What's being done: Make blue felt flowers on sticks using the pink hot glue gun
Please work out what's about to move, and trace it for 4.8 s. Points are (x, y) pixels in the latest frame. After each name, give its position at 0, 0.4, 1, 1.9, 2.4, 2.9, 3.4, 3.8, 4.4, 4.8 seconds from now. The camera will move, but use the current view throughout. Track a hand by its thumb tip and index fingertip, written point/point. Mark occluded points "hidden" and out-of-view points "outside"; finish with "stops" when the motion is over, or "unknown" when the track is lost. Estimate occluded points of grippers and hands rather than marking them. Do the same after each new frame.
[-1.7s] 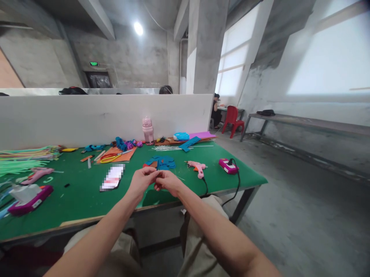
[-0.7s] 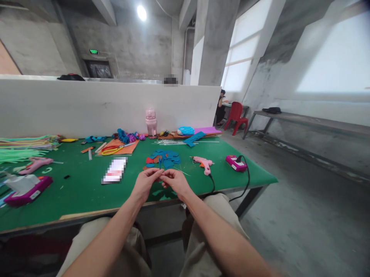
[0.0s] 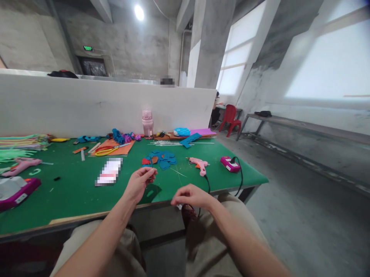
left hand: (154, 170)/(155, 171) (157, 171)/(157, 173) (156, 172)/(156, 173) (160, 176)/(161, 177) (160, 176)/(160, 179) (161, 179)/(161, 180) (161, 177)/(160, 178) (161, 177)/(160, 179) (161, 177)/(160, 179) (156, 171)/(155, 170)
right hand: (176, 200)/(173, 205) (209, 211)/(210, 209) (221, 193)/(228, 203) (157, 171)/(157, 170) (156, 170)/(157, 171) (158, 171)/(155, 172) (161, 165)/(157, 171) (163, 164)/(157, 167) (159, 169)/(155, 171) (156, 172)/(156, 177)

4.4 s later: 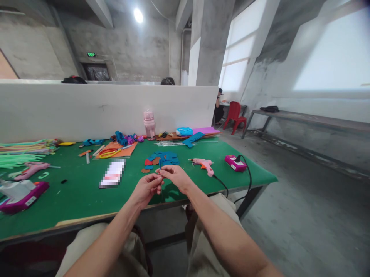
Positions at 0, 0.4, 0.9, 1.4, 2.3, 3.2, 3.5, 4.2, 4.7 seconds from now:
left hand: (163, 178)/(162, 180) (158, 173)/(157, 171) (157, 174)/(157, 174) (157, 174)/(157, 174) (161, 198)/(157, 204) (158, 174)/(157, 176) (161, 183)/(156, 187) (166, 209)/(163, 210) (159, 179)/(163, 182)
right hand: (160, 170)/(157, 173) (158, 173)/(158, 178) (157, 175)/(158, 179) (157, 176)/(158, 180) (166, 165)/(164, 168) (157, 175)/(157, 178) (163, 167)/(164, 171) (165, 166)/(165, 169) (163, 169)/(161, 170)

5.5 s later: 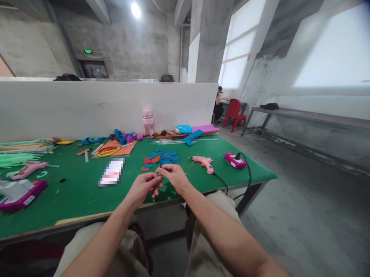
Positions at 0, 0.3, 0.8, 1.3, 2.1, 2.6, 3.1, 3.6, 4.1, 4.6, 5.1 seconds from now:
thin stick with blue felt tip: (160, 168) (158, 169) (159, 169) (159, 168) (128, 146) (141, 159) (144, 154) (146, 157) stops
left hand: (162, 178)/(161, 182) (161, 176)/(161, 179) (162, 178)/(162, 180) (163, 178)/(161, 181) (138, 152)/(137, 152) (145, 165)/(141, 169) (147, 165)/(143, 168) (145, 167)/(145, 168) (147, 164)/(148, 167) stops
right hand: (157, 169)/(156, 172) (165, 160)/(156, 169) (157, 170)/(156, 172) (159, 167)/(156, 168) (174, 155)/(174, 162) (170, 163)/(170, 166) (168, 161)/(166, 161) (186, 153)/(185, 154) (174, 155)/(173, 155) (179, 146)/(177, 148) (174, 144)/(173, 145)

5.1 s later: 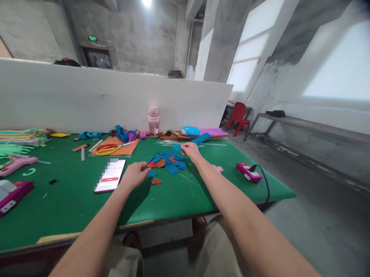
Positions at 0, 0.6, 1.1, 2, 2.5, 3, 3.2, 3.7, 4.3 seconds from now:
pink hot glue gun: (218, 169) (218, 169) (218, 169) (218, 169) (218, 169) (214, 170) (214, 170) (201, 178) (188, 187)
thin stick with blue felt tip: (150, 162) (149, 161) (148, 159) (164, 171) (170, 179) (173, 186) (173, 186) (173, 186) (171, 188)
blue felt petal: (177, 148) (179, 164) (176, 167) (174, 183) (173, 188) (173, 193) stops
left hand: (150, 168)/(149, 173) (151, 168)/(151, 172) (162, 170)/(162, 168) (175, 180)/(168, 180) (175, 184)/(170, 186) (172, 188)/(169, 190) stops
right hand: (182, 147)/(180, 149) (184, 165)/(181, 162) (181, 168)/(179, 168) (180, 170)/(177, 179) (187, 173)/(187, 174) (216, 178)/(219, 176) (217, 175)/(219, 173) (203, 185)/(201, 185) (193, 195)/(189, 193)

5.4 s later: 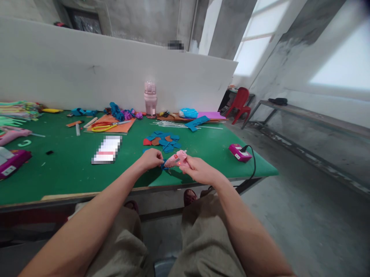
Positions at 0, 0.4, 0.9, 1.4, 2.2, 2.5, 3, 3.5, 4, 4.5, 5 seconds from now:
pink hot glue gun: (178, 159) (177, 160) (178, 159) (179, 159) (180, 159) (182, 158) (183, 158) (183, 158) (183, 158) (188, 155) (203, 152)
thin stick with blue felt tip: (164, 163) (163, 163) (163, 162) (164, 162) (164, 162) (165, 161) (165, 161) (165, 161) (165, 161) (165, 159) (155, 140)
blue felt petal: (164, 166) (163, 166) (163, 165) (163, 165) (165, 165) (165, 164) (166, 165) (166, 165) (166, 165) (165, 165) (163, 154)
left hand: (164, 163)/(162, 164) (164, 163)/(162, 164) (164, 163)/(162, 164) (163, 162)/(162, 164) (163, 162)/(162, 164) (163, 162)/(162, 164) (163, 162)/(162, 164) (164, 162)/(162, 164) (164, 162)/(162, 163) (165, 161)/(162, 162) (163, 150)/(158, 150)
right hand: (181, 167)/(178, 164) (181, 167)/(178, 163) (180, 167)/(178, 163) (181, 167)/(180, 164) (183, 166)/(181, 164) (184, 165)/(182, 162) (185, 165)/(183, 162) (186, 165)/(183, 161) (186, 165)/(183, 159) (190, 160)/(189, 165) unknown

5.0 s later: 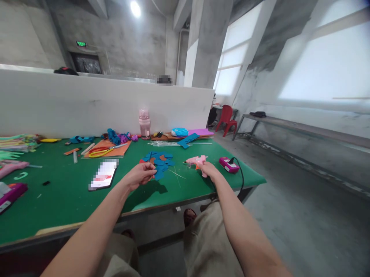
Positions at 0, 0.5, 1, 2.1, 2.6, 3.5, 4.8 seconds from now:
pink hot glue gun: (192, 169) (204, 166) stops
thin stick with blue felt tip: (151, 162) (149, 156) (152, 155) (169, 164) (170, 165) (169, 165) (162, 169)
blue felt petal: (158, 174) (161, 171) (166, 167) (174, 160) (175, 160) (174, 159) (164, 160)
left hand: (159, 170)/(154, 170) (160, 168)/(156, 169) (159, 166)/(160, 165) (167, 173)/(171, 179) (170, 174)/(172, 180) (169, 174)/(172, 179) (156, 166)/(159, 169)

